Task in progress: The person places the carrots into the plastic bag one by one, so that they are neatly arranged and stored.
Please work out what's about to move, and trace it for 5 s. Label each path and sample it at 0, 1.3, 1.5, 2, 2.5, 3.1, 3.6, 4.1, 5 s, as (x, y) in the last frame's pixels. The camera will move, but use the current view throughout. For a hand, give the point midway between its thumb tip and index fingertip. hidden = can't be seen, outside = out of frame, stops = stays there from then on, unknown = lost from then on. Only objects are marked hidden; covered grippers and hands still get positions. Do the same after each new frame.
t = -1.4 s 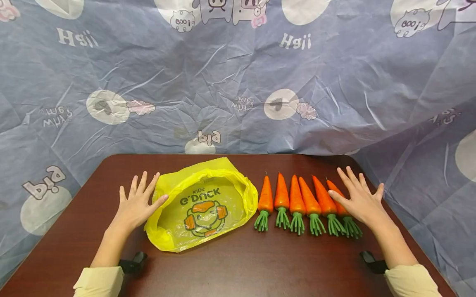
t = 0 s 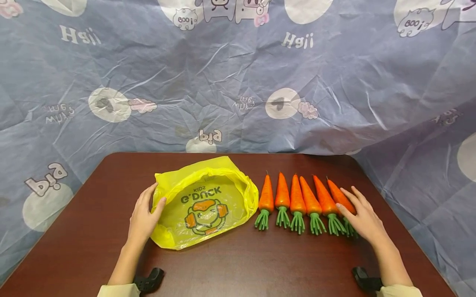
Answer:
orange carrot with green top: (341, 200) (344, 202) (344, 203) (349, 208) (354, 204) (334, 199) (317, 199) (302, 203) (271, 220)
left hand: (166, 191) (172, 204) (172, 204) (171, 204) (169, 203) (167, 203) stops
right hand: (345, 196) (347, 200) (349, 202) (354, 207) (357, 202) (336, 197) (319, 200) (303, 205) (272, 224)

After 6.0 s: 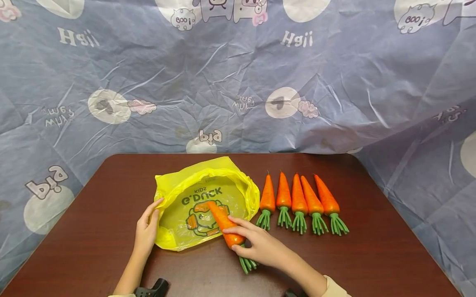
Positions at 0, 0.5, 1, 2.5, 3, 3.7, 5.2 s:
orange carrot with green top: (230, 230) (210, 226) (195, 218) (168, 218) stops
left hand: (165, 204) (165, 204) (165, 204) (163, 203) (165, 203) (172, 205) (174, 208)
right hand: (232, 240) (212, 234) (196, 222) (166, 219) (166, 221) (168, 222) (192, 208)

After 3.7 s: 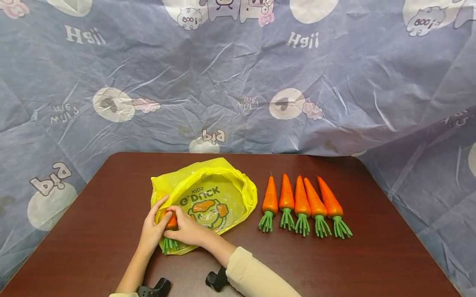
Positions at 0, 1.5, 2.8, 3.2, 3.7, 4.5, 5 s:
right hand: (171, 222) (196, 208) (265, 190) (288, 190) (316, 195) (331, 208) (334, 212)

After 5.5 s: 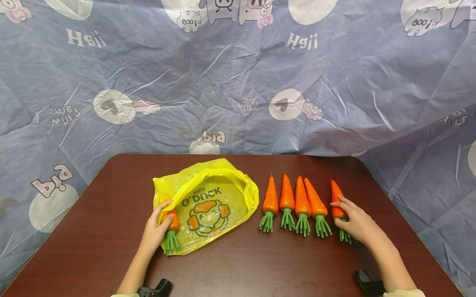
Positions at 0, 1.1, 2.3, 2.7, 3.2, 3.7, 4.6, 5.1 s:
orange carrot with green top: (339, 207) (311, 204) (252, 217) (238, 217) (221, 221) (207, 220) (189, 215) (184, 214)
right hand: (339, 213) (312, 211) (255, 224) (240, 223) (224, 228) (210, 226) (190, 219) (184, 216)

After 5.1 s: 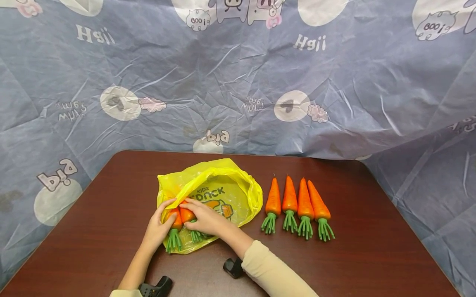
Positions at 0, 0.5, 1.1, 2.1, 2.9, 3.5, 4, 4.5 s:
right hand: (187, 215) (187, 216) (186, 218) (199, 199) (229, 196) (258, 197) (285, 198) (309, 199)

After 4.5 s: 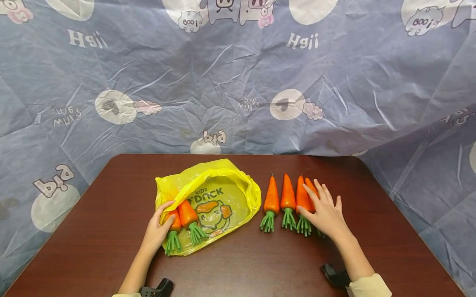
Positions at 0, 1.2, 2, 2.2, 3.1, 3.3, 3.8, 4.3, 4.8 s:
orange carrot with green top: (313, 196) (313, 196) (318, 204) (319, 204) (313, 199) (308, 198) (294, 201) (271, 210) (249, 217)
right hand: (306, 197) (317, 206) (321, 206) (322, 206) (316, 201) (311, 202) (296, 204) (275, 215) (253, 222)

